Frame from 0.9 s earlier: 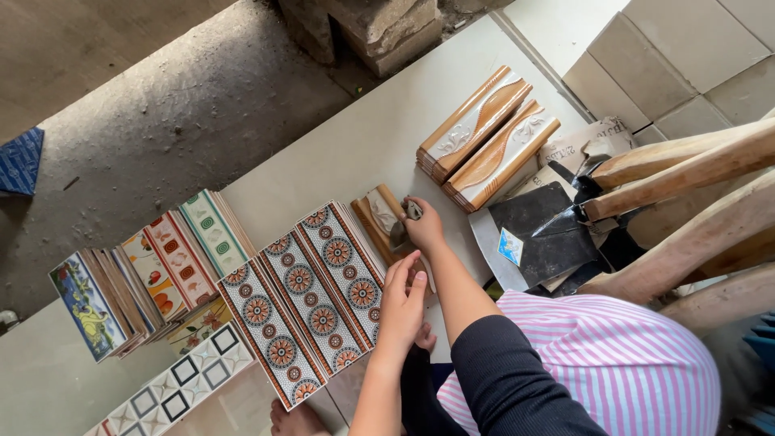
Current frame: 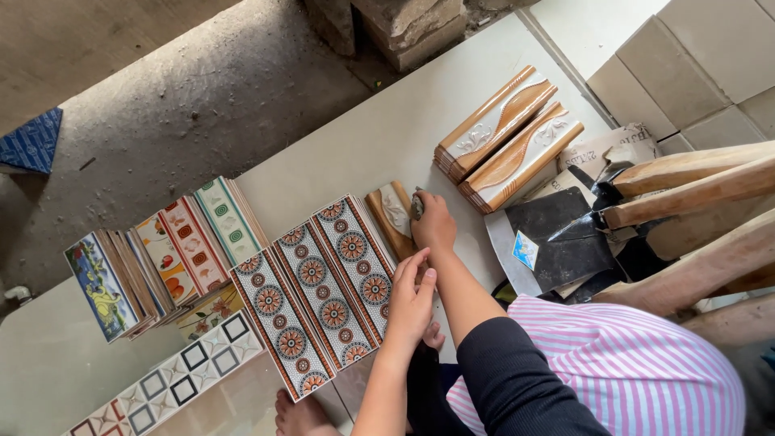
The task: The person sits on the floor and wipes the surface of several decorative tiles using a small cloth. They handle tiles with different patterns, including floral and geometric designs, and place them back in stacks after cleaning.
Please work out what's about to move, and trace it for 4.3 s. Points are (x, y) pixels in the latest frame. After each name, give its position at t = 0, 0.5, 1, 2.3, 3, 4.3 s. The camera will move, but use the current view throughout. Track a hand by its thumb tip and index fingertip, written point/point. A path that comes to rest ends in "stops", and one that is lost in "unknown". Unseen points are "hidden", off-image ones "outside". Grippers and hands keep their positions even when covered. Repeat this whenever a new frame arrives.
small grey cloth: (418, 206) (415, 221) (408, 225) (486, 208) (534, 219) (441, 217)
brown and white wave-pattern border tile: (402, 228) (401, 231) (396, 236) (386, 278) stops
brown and white wave-pattern border tile: (524, 157) (524, 157) (524, 157) (528, 158) (528, 161) (437, 315)
left hand: (431, 271)/(429, 250) (434, 271)/(430, 252) (433, 271)/(429, 252) (415, 272)/(417, 251) (418, 265)/(432, 248) (443, 335)/(463, 259)
right hand: (415, 219)/(417, 198) (413, 238)/(412, 214) (412, 242)/(405, 216) (505, 210)/(468, 179) (540, 190)/(538, 153) (429, 162)/(440, 135)

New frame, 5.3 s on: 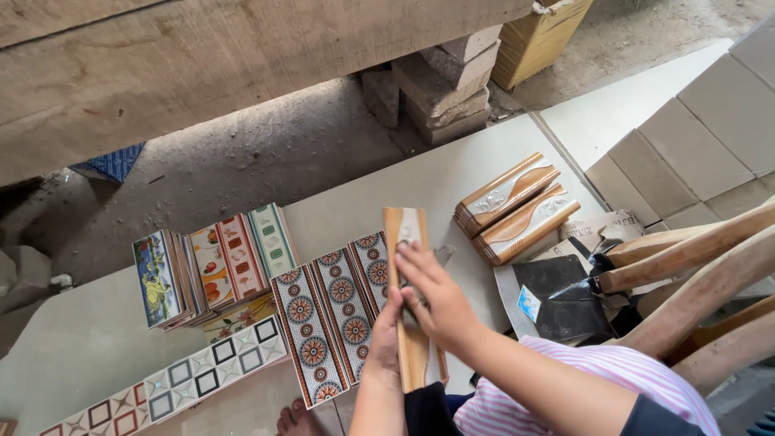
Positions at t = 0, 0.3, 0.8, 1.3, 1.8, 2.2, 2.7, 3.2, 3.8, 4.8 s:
small grey cloth: (420, 288) (386, 359) (432, 262) (465, 241) (400, 334) (432, 311) (465, 242) (462, 299) (457, 284) (433, 302)
brown and white wave-pattern border tile: (411, 297) (370, 294) (444, 316) (445, 303) (372, 286) (421, 296) (455, 316) (408, 288) (432, 261) (418, 286)
left hand: (393, 286)/(425, 273) (329, 284)/(380, 252) (431, 301)/(445, 276) (420, 296)/(457, 274) (346, 278)/(386, 255) (392, 282)/(412, 254) (453, 304)/(458, 272) (398, 277)/(400, 254) (344, 270)/(341, 252) (342, 271)/(341, 252)
right hand: (402, 292)/(397, 257) (366, 365)/(359, 319) (424, 236)/(431, 201) (473, 221)/(484, 186) (375, 363)/(366, 311) (397, 305)/(392, 257) (453, 222)/(447, 207) (426, 280)/(429, 291) (439, 264)/(449, 260) (414, 280)/(431, 279)

